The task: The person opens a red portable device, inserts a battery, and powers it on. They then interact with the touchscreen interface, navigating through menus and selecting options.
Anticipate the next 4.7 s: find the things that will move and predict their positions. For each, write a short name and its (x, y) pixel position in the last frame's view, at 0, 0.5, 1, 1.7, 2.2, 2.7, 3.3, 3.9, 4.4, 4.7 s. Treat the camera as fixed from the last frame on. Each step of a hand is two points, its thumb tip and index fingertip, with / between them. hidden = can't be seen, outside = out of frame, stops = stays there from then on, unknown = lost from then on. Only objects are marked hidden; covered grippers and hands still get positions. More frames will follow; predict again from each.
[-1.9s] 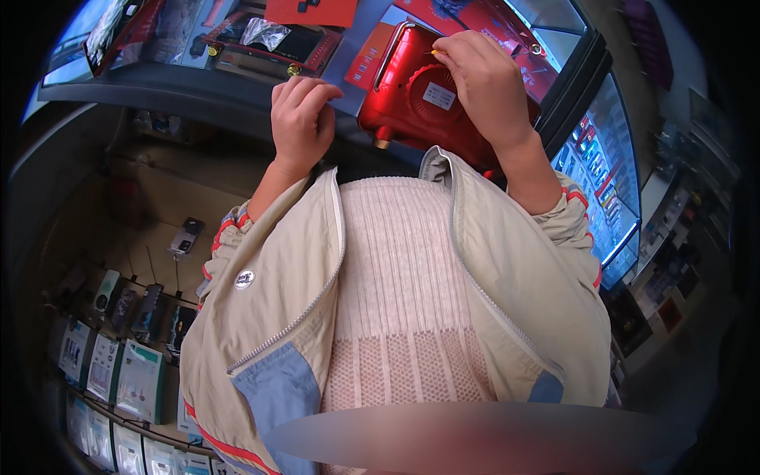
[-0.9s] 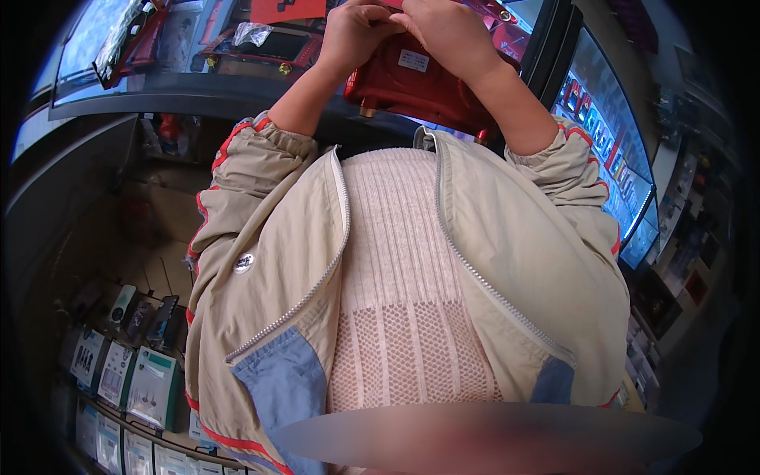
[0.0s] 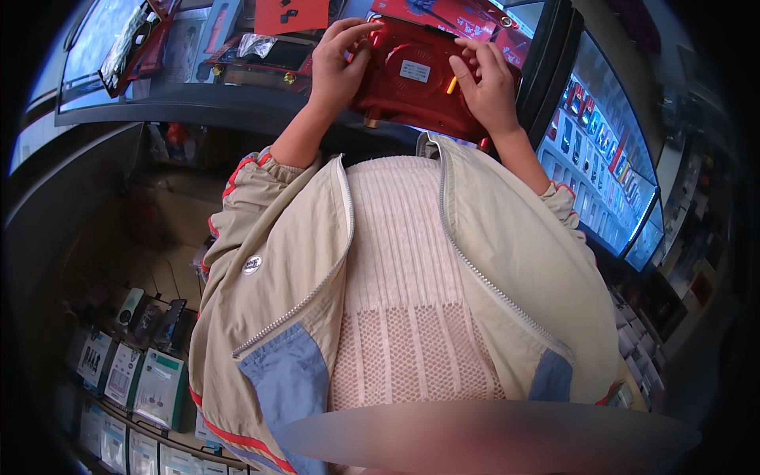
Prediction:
small yellow screwdriver: (452, 83) (476, 67) (424, 72) (425, 35) (412, 33) (406, 31) (404, 31) (407, 32) stops
left hand: (367, 45)/(381, 29) (338, 75)/(353, 60) (407, 77)/(412, 94) (342, 59)/(352, 54) (318, 74)/(325, 70) (322, 72)/(327, 67) (408, 37)/(406, 29) stops
right hand: (449, 61)/(457, 43) (474, 60)/(474, 58) (433, 64)/(429, 57) (426, 32)/(432, 31) (412, 30)/(421, 24) (408, 32)/(404, 24) (411, 28)/(423, 21) (410, 35)/(425, 29) (409, 34)/(420, 24) (410, 37)/(419, 27)

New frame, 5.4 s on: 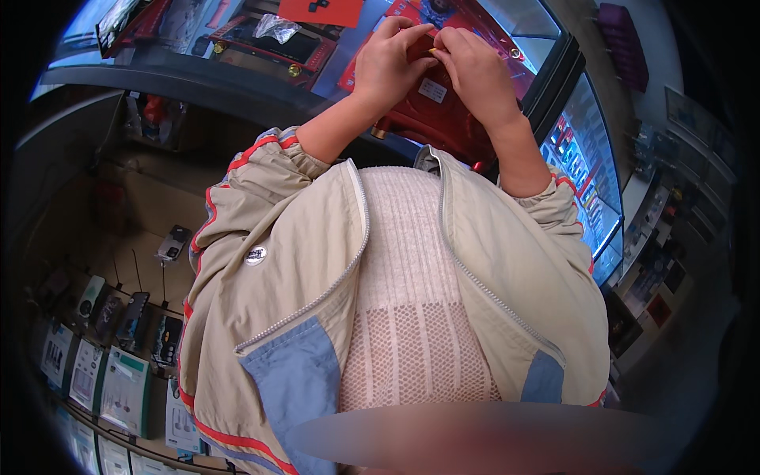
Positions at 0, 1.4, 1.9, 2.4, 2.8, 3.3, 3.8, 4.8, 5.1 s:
small yellow screwdriver: hidden hidden (478, 61) (473, 76) (470, 73) (466, 70) (463, 67) (435, 58) (430, 57)
left hand: (429, 52)/(426, 40) (426, 54)/(421, 45) (409, 61)/(405, 28) (375, 57)/(389, 42) (419, 63)/(439, 50) (462, 68)/(459, 59) (419, 66)/(433, 58) (399, 84)/(398, 37) (402, 84)/(412, 43)
right hand: (434, 51)/(442, 41) (435, 53)/(443, 44) (481, 64)/(486, 57) (477, 79)/(482, 73) (479, 80)/(476, 73) (465, 76)/(474, 64) (482, 66)/(484, 59) (451, 55)/(451, 47) (442, 48)/(442, 43)

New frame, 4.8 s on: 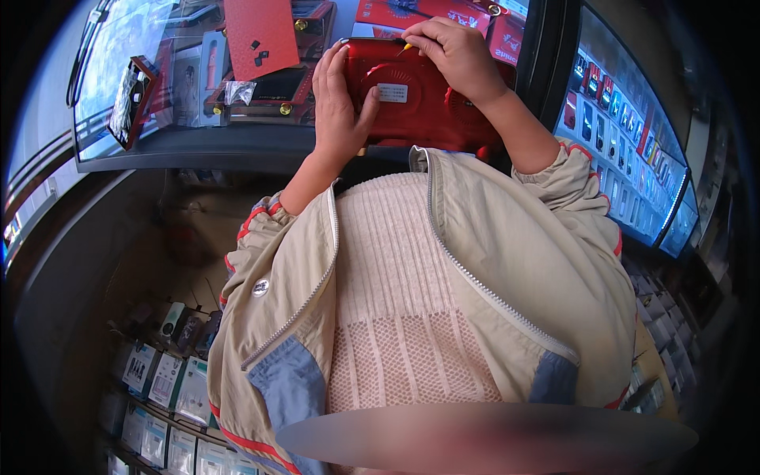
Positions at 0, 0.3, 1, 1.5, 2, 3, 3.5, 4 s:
red portable media player: (422, 95) (421, 96) (423, 111) (421, 107) (414, 103) (414, 103) (412, 98) (415, 93)
red battery cover with white label: (392, 93) (394, 94) (399, 110) (398, 110) (384, 124) (416, 1) (394, 1) (392, 0)
small yellow screwdriver: (407, 46) (403, 47) hidden hidden (451, 29) (453, 48) hidden hidden
left hand: (374, 89)/(347, 48) (376, 89)/(361, 48) (385, 96)/(381, 52) (379, 91)/(378, 58) (361, 126)/(358, 105) (335, 115)/(339, 88) (366, 102)/(367, 71) (351, 100)/(344, 66)
right hand: (410, 40)/(409, 31) (399, 37)/(400, 31) (384, 65)/(374, 52) (423, 22)/(423, 28) (446, 17)/(447, 10) outside outside (386, 86)/(381, 73)

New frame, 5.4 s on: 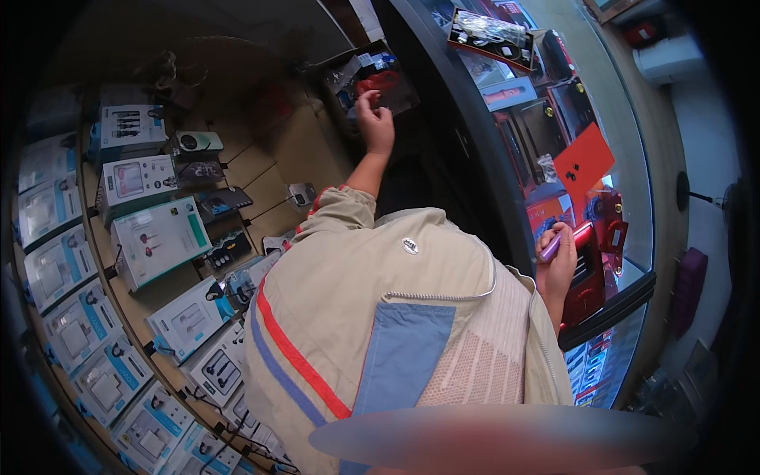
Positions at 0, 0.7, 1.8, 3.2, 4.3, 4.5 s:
purple cylindrical battery: (550, 247) (434, 134) hidden (542, 272) (578, 265) (579, 266)
pale lavender cylindrical battery: hidden hidden hidden (561, 260) (586, 265) (589, 267)
black battery charger: hidden hidden (355, 87) (527, 232) stops
dark power strip with twisted cord: hidden (304, 86) (351, 77) hidden hidden hidden
left hand: (380, 110)/(375, 96) (298, 74)/(283, 82) (343, 82)/(347, 81) (536, 219)/(544, 218) (531, 211)/(536, 218) (533, 213)/(538, 215)
right hand: (566, 227)/(555, 226) (421, 135)/(423, 142) (356, 74)/(359, 88) (525, 252)/(561, 243) (574, 249)/(584, 250) (580, 252)/(585, 251)

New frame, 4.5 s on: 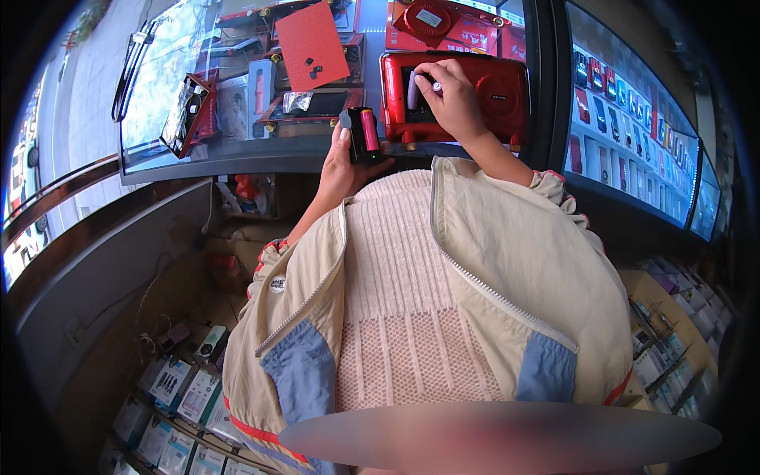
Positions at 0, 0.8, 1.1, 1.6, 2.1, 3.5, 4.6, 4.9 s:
purple cylindrical battery: (437, 88) (408, 125) (411, 131) (413, 123) (444, 86) (342, 112) (284, 127) (252, 150)
pink cylindrical battery: (369, 129) (379, 126) (384, 134) (386, 129) (422, 94) (473, 78) stops
black battery charger: (363, 135) (370, 129) (373, 138) (372, 134) (368, 131) (352, 125) (286, 132) (256, 157)
left hand: (341, 130)/(357, 118) (352, 123)/(357, 100) (361, 134)/(361, 111) (361, 129)/(360, 107) (356, 125)/(355, 105) (329, 117)/(347, 100) (282, 133)/(273, 123) (258, 155)/(245, 148)
right hand: (416, 82)/(420, 72) (385, 125)/(382, 103) (382, 137)/(389, 120) (388, 122)/(397, 104) (417, 86)/(427, 74) (330, 109)/(337, 89) (323, 134)/(311, 108) (267, 175)/(248, 139)

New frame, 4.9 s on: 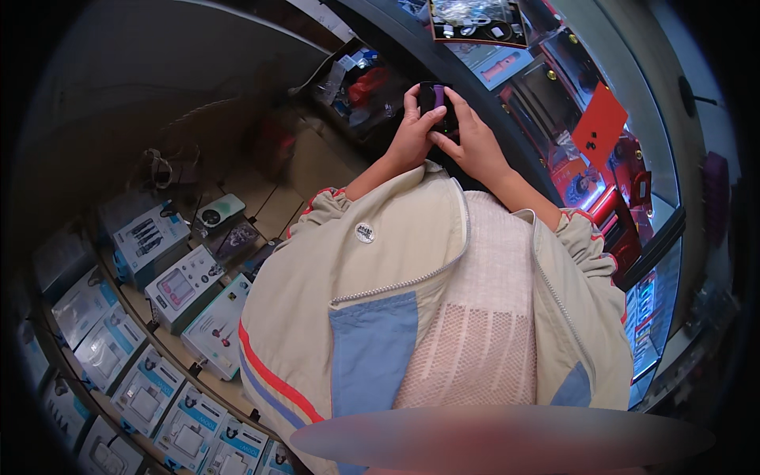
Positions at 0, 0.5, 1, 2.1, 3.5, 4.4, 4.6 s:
red portable media player: (615, 228) (615, 228) (615, 228) (615, 228) (615, 228) (623, 260) (627, 268)
pale lavender cylindrical battery: (609, 238) (609, 238) (609, 238) (609, 238) (609, 238) (625, 251) (630, 261)
black battery charger: (436, 107) (361, 95) (329, 93) (320, 97) hidden hidden hidden
left hand: (440, 108)/(425, 84) (275, 112)/(263, 120) (297, 98)/(294, 96) (309, 102)/(306, 98) (549, 202)/(569, 188) (595, 187)/(598, 181) (590, 198)/(593, 200)
right hand: (434, 133)/(448, 89) (360, 94)/(371, 88) (326, 90)/(338, 86) (313, 92)/(325, 88) (595, 289)/(600, 283) (618, 254)/(626, 253) (618, 257)/(625, 263)

